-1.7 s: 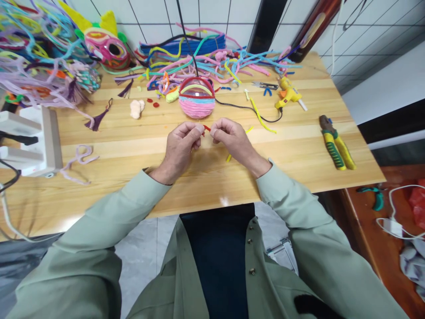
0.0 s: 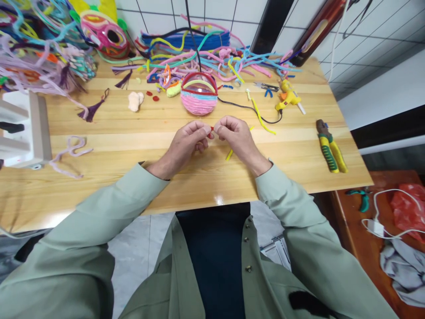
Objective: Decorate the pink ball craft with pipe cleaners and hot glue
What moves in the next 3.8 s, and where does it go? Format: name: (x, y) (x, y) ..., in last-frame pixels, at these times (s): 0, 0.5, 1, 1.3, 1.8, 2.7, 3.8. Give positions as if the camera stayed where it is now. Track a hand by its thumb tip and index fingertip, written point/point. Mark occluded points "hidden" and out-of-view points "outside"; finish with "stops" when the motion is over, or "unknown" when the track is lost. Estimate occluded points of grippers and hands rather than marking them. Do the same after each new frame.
short red pipe cleaner: (211, 129) (210, 131) (209, 129) (210, 128) (210, 128) (211, 137) (222, 125)
left hand: (216, 128)/(208, 134) (209, 130)/(205, 134) (209, 127)/(204, 134) (214, 123)/(205, 136) (213, 123)/(206, 134) (216, 136)/(212, 143) (204, 107)/(191, 94)
right hand: (212, 128)/(217, 133) (209, 126)/(215, 132) (209, 128)/(217, 134) (208, 126)/(217, 133) (213, 128)/(217, 132) (211, 134)/(213, 135) (215, 115)/(221, 98)

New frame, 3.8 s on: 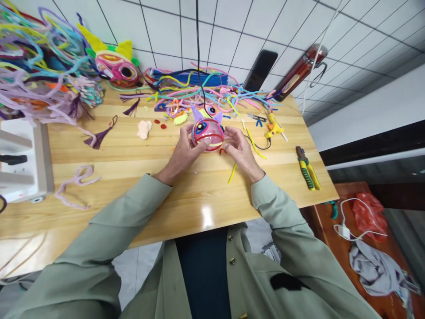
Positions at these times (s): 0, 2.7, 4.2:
pink ball craft with purple horns: (208, 134) (205, 137) (204, 121)
yellow hot glue gun: (275, 128) (295, 108) (270, 116)
left hand: (211, 141)/(197, 126) (218, 151)/(200, 126) (220, 155)/(215, 153)
right hand: (219, 146)/(222, 129) (290, 119)/(287, 122) (254, 124)/(253, 124)

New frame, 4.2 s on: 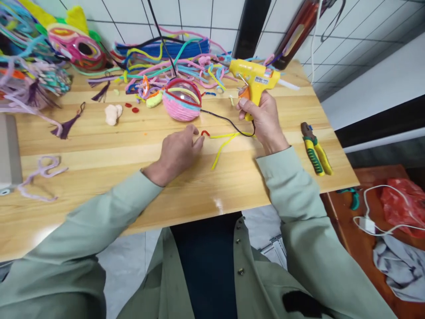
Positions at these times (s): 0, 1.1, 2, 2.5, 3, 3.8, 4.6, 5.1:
short red pipe cleaner: (205, 133) (170, 125) (169, 125) (174, 132) (183, 140) (188, 136) (174, 130) (173, 128)
yellow hot glue gun: (255, 80) (212, 125) (213, 129) (213, 119) (210, 118) (206, 127) (220, 129) (216, 135)
left hand: (202, 139)/(197, 137) (178, 134)/(169, 128) (177, 132)/(174, 131) (176, 133)/(176, 133) (186, 139)/(185, 140) (185, 137)/(185, 144) (175, 133)/(175, 139) (173, 131)/(176, 136)
right hand: (232, 93)/(237, 95) (202, 138)/(202, 135) (203, 144)/(204, 142) (202, 134)/(207, 136) (195, 135)/(199, 134) (190, 141)/(197, 133) (207, 142)/(208, 138) (205, 148)/(211, 149)

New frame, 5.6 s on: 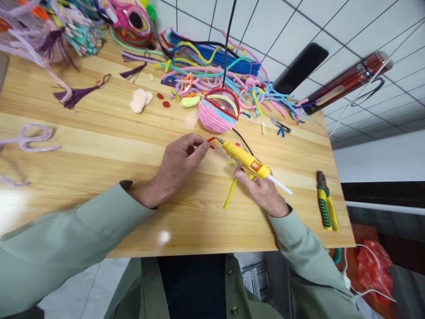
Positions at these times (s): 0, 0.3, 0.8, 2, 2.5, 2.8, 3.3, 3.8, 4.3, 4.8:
short red pipe cleaner: (211, 141) (211, 141) (211, 141) (207, 137) (206, 138) (207, 137) (207, 137) (207, 137) (205, 134) (209, 139)
yellow hot glue gun: (246, 160) (246, 160) (246, 160) (245, 163) (242, 163) (242, 163) (242, 162) (242, 162) (319, 130) (311, 150)
left hand: (207, 144)/(208, 150) (207, 145)/(208, 149) (207, 145)/(208, 150) (204, 139)/(202, 148) (204, 139)/(202, 147) (204, 139)/(201, 148) (204, 139)/(202, 148) (203, 138)/(201, 147) (201, 137)/(198, 146) (203, 144)/(202, 151)
right hand: (234, 171)/(235, 174) (234, 171)/(235, 174) (233, 172)/(234, 173) (231, 173)/(232, 175) (229, 173)/(230, 173) (230, 173)/(230, 173) (229, 174)/(231, 174) (229, 173)/(231, 174) (310, 139)/(306, 154) (304, 150)/(304, 160)

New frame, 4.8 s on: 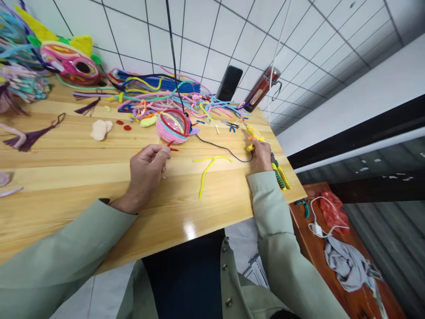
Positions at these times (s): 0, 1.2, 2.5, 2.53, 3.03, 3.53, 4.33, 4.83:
short red pipe cleaner: (171, 146) (176, 147) (198, 131) (196, 130) (184, 139) (180, 142) (178, 146) (177, 146)
pink ball craft with purple horns: (173, 127) (173, 127) (176, 138) (175, 139) (173, 142) stops
left hand: (167, 151)/(167, 156) (173, 154)/(180, 157) (187, 156)/(168, 123) (187, 156)/(168, 124) (185, 154)/(166, 124) (182, 161)/(169, 126) unknown
right hand: (252, 138)/(253, 145) (177, 149)/(176, 154) (199, 126)/(201, 131) (197, 127)/(199, 131) (184, 137)/(185, 140) (179, 138)/(183, 141) stops

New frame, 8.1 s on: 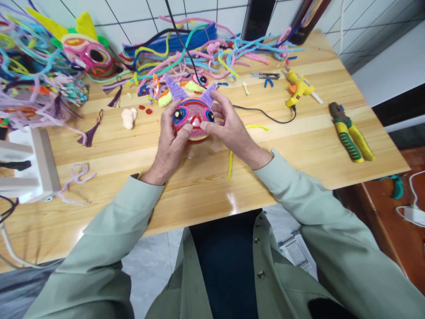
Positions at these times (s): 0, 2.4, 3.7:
right hand: (195, 125)/(202, 92) (196, 124)/(190, 118) (197, 129)/(190, 118)

